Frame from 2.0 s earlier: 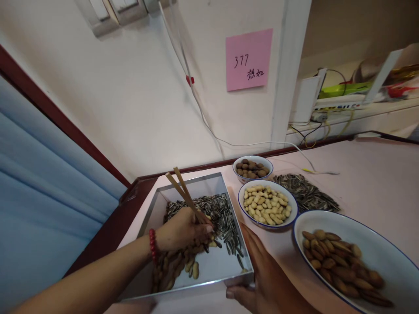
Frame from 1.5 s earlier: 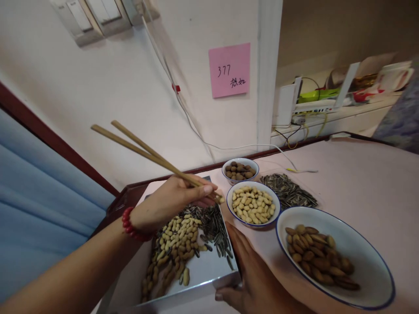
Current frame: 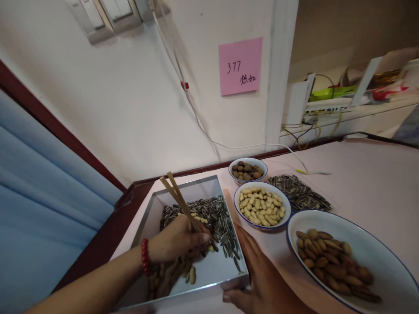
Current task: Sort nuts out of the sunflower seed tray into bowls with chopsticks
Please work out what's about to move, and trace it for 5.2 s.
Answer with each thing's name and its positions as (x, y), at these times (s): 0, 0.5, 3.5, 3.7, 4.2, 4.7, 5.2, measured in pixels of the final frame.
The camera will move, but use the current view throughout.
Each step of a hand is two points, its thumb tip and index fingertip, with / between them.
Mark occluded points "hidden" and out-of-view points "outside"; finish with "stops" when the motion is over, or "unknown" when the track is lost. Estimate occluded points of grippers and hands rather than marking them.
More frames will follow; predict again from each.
pair of wooden chopsticks: (185, 208) (174, 154) (226, 262) (219, 248) (209, 246) (207, 242) (218, 258)
pale peanut in shell: (212, 248) (237, 194) hidden hidden hidden hidden hidden
left hand: (215, 237)/(213, 243) (235, 181)/(231, 185) (254, 300)/(253, 280) (253, 300)/(251, 279) (255, 308)/(248, 286) (255, 301)/(248, 287) (241, 305)/(244, 286)
right hand: (231, 291)/(229, 223) (226, 297)/(228, 223) (203, 272)/(213, 253) (203, 241)/(213, 258) (194, 234)/(207, 257) (193, 234)/(201, 252) (205, 243)/(208, 260)

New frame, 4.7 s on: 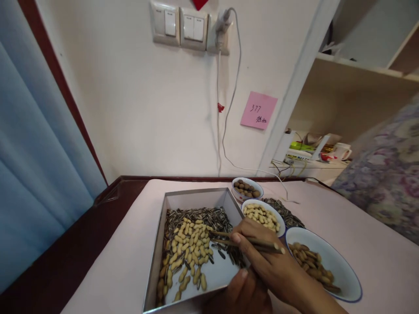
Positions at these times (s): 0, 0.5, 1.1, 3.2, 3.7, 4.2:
pair of wooden chopsticks: (245, 240) (268, 249) outside (347, 208) (288, 233) (276, 238)
right hand: (233, 231)/(235, 250) (261, 235)/(253, 253) outside (345, 192)/(309, 199) (279, 218)/(267, 233) (267, 227)/(273, 249)

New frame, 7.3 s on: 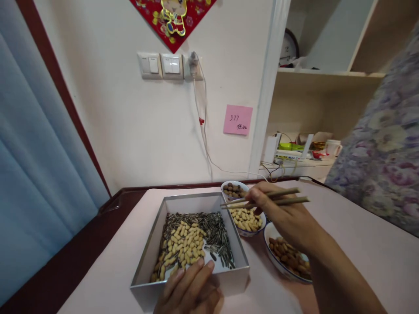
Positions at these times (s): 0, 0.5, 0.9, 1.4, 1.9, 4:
pair of wooden chopsticks: (263, 200) (229, 215) (232, 212) (290, 187) (239, 208) (230, 217)
right hand: (250, 188)/(249, 205) (218, 209)/(225, 221) (219, 205)/(226, 219) (273, 175)/(269, 187) (228, 200)/(234, 214) (217, 211)/(224, 225)

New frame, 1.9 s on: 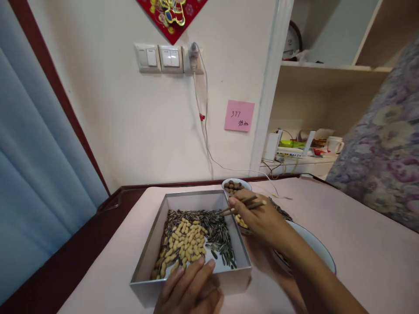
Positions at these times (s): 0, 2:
pair of wooden chopsticks: (242, 206) (233, 216)
right hand: (231, 197)/(237, 213) (219, 209)/(227, 223)

